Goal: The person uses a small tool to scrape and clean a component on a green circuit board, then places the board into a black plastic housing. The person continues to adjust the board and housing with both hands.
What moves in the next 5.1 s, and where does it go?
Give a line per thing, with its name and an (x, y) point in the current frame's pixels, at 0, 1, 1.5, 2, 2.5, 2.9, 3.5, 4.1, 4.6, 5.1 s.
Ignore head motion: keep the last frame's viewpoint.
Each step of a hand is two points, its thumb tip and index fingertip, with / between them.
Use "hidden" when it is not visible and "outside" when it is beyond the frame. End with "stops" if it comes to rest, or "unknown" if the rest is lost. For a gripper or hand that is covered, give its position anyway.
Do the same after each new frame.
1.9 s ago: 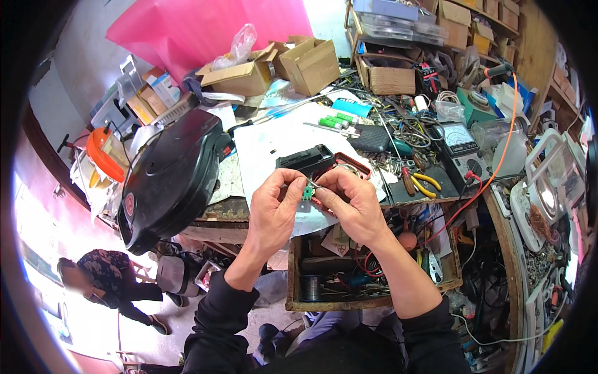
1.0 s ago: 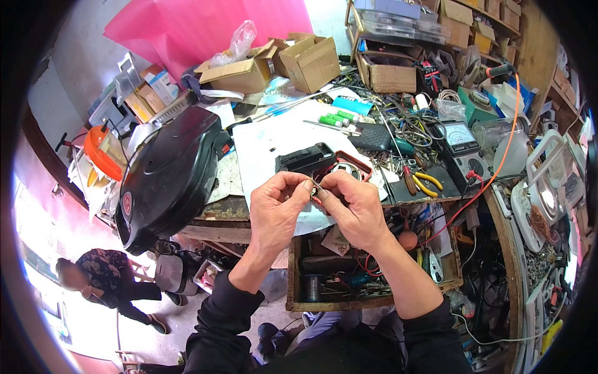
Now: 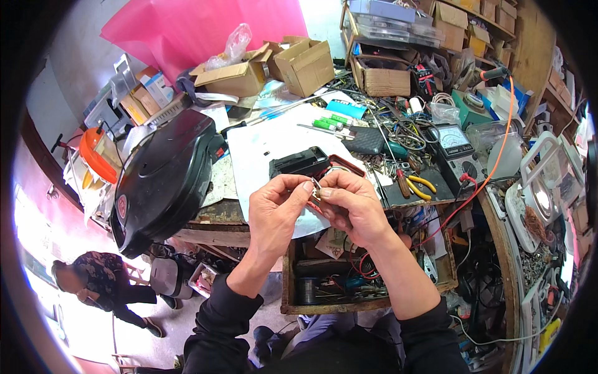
metal tweezers: (318, 185) (332, 215) (313, 191) (314, 190) (315, 188) (331, 215) (335, 220) stops
tiny metal component: (316, 192) (307, 192) (308, 193) (308, 193) (313, 192) (309, 194) stops
left hand: (307, 185)/(310, 182) (299, 183)/(302, 183) (301, 187)/(304, 187) (302, 187)/(304, 187) (304, 187)/(309, 186) (300, 188)/(304, 188) (297, 187)/(302, 189) stops
right hand: (325, 187)/(322, 193) (317, 190)/(314, 195) (315, 196)/(315, 198) (314, 198)/(315, 199) (322, 189)/(320, 195) (316, 193)/(314, 198) (316, 194)/(314, 199) (313, 196)/(312, 201) stops

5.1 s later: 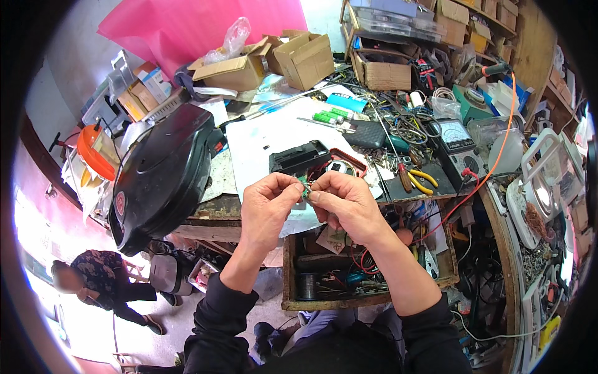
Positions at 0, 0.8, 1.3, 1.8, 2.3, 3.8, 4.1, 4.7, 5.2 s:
metal tweezers: (332, 214) (333, 216) (333, 215) (330, 214) hidden (313, 185) (311, 187) hidden hidden
right hand: (313, 194)/(313, 199) (314, 192)/(312, 198) (315, 189)/(313, 195) (311, 192)/(311, 195) (313, 194)/(313, 199) (314, 191)/(311, 186) (312, 194)/(310, 191) (313, 195)/(311, 197) (311, 199)/(311, 201)

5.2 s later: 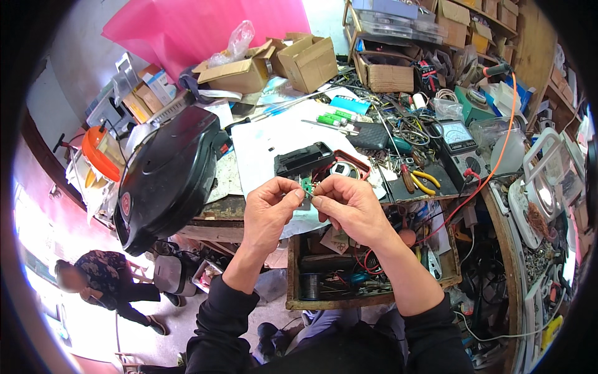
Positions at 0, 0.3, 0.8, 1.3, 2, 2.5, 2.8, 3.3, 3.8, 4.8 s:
metal tweezers: hidden hidden hidden hidden hidden hidden (319, 181) (334, 174) (354, 161) (343, 177)
left hand: (300, 190)/(301, 192) (296, 188)/(299, 187) (299, 187)/(302, 188) (302, 188)/(305, 188) (304, 190)/(307, 189) (303, 188)/(306, 187) (299, 185)/(301, 186) (298, 186)/(301, 187) (303, 190)/(302, 189) (305, 207)/(308, 198)
right hand: (316, 199)/(316, 202) (316, 195)/(315, 196) (317, 195)/(316, 197) (317, 196)/(318, 198) (319, 198)/(321, 198) (318, 196)/(319, 195) (322, 189)/(320, 185) (334, 190)/(327, 163) (344, 170)/(341, 159) (330, 181)/(331, 177)

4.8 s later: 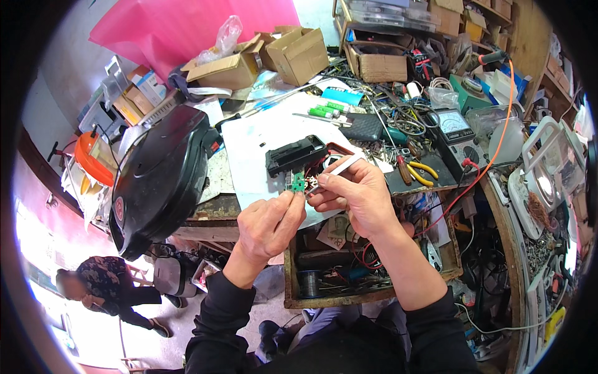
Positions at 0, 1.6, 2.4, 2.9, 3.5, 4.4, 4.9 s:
metal tweezers: (336, 171) (337, 170) (314, 185) (304, 189) (305, 193) (320, 167) (319, 171)
tiny metal component: hidden (306, 193) (293, 189) (297, 190) (299, 193) (287, 188) (290, 197)
left hand: (298, 204)/(300, 194) (299, 193)/(302, 194) (288, 190)/(289, 188) (293, 193)/(293, 188) (295, 196)/(295, 191) (283, 191)/(283, 189) (287, 198)/(287, 196)
right hand: (323, 176)/(324, 172) (325, 175)/(325, 173) (312, 191)/(306, 180) (306, 194)/(305, 190) (309, 197)/(309, 195) (327, 174)/(323, 169) (324, 176)/(322, 174)

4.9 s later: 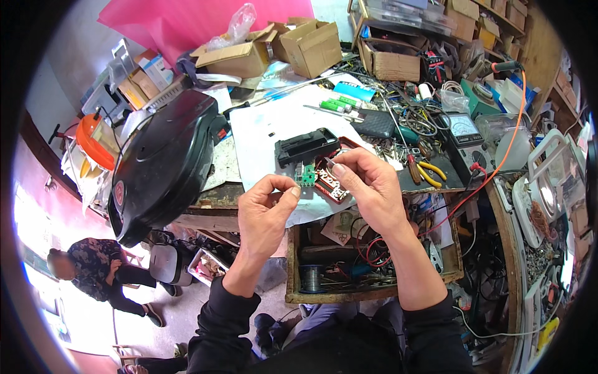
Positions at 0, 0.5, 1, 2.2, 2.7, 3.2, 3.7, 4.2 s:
metal tweezers: (332, 164) (338, 186) (324, 189) (352, 164) (347, 167) (348, 168) (350, 166) (358, 159)
left hand: (297, 189)/(297, 187) (300, 191)/(299, 189) (301, 191)/(301, 189) (298, 187)/(301, 184) (303, 187)/(306, 186) (305, 188)/(308, 187) (304, 186)/(306, 183) (280, 172)/(280, 173)
right hand: (337, 170)/(334, 167) (324, 189)/(325, 182) (324, 192)/(322, 185) (336, 172)/(332, 160) (331, 174)/(329, 171) (331, 176)/(331, 169) (334, 174)/(336, 167) (340, 165)/(347, 160)

